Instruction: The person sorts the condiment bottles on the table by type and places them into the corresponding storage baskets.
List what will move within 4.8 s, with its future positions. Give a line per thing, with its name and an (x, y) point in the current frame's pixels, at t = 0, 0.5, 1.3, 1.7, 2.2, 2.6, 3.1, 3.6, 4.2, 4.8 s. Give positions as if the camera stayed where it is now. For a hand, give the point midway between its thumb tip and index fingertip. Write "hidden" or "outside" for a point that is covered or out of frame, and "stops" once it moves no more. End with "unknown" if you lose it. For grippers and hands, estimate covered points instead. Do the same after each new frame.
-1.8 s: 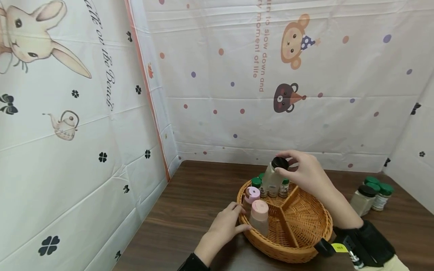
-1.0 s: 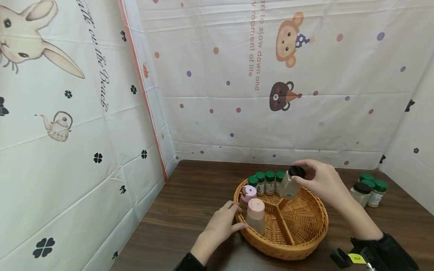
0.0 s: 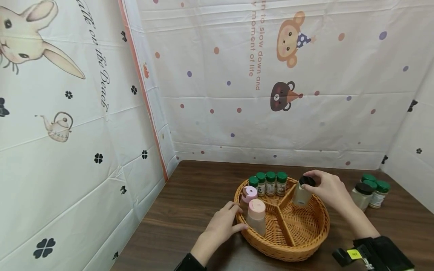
right hand: (306, 182) (305, 188) (304, 190) (305, 190) (304, 189) (304, 189) (308, 189) (323, 188) (343, 190) (364, 188)

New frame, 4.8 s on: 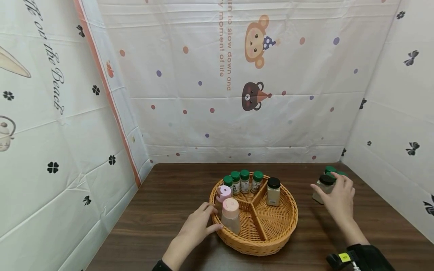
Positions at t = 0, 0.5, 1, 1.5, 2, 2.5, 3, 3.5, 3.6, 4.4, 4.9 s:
large black-lidded spice jar: (323, 188) (321, 189) (317, 191) (314, 196) (312, 198) (310, 197) (308, 193) (298, 192) (296, 193) (284, 197) (282, 202)
right hand: (327, 180) (324, 183) (324, 188) (322, 192) (320, 194) (319, 191) (316, 188) (307, 187) (305, 187) (290, 192) (288, 197)

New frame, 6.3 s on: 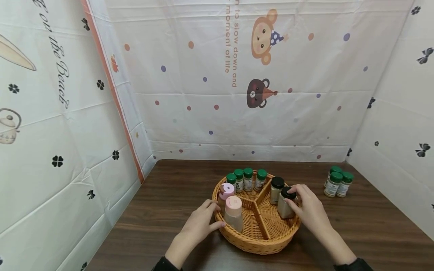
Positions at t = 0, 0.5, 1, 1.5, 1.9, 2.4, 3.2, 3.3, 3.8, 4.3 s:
right hand: (290, 199) (290, 199) (290, 198) (292, 195) (295, 196) (299, 196) (315, 192) (318, 192) (333, 190) (341, 184)

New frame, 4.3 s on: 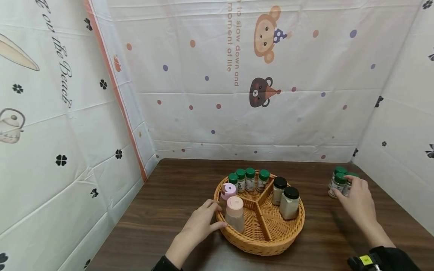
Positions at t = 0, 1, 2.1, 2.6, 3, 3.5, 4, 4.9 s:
green-capped spice bottle: (337, 185) (337, 189) (322, 189) (313, 184) (306, 180) (299, 173) (286, 165) (260, 169)
right hand: (346, 186) (347, 184) (329, 183) (320, 178) (313, 174) (306, 167) (293, 157) (265, 163)

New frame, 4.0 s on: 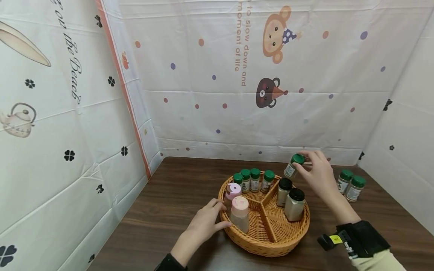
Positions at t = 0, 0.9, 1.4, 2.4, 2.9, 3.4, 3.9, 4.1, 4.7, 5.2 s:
green-capped spice bottle: (293, 166) (267, 170) (264, 178) (263, 188) stops
right hand: (300, 159) (271, 164) (266, 170) (267, 183) (269, 184) (283, 181) (292, 181) (297, 180) (317, 180) (336, 182)

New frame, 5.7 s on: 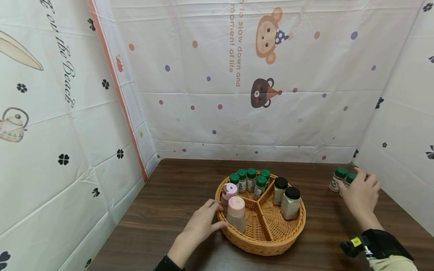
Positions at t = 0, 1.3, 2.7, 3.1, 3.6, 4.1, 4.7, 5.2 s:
green-capped spice bottle: (350, 180) (348, 186) (312, 170) (300, 164) (267, 163) (247, 174) (248, 183) (244, 188)
right hand: (354, 177) (361, 180) (323, 163) (311, 157) (276, 154) (254, 167) (253, 177) (254, 183)

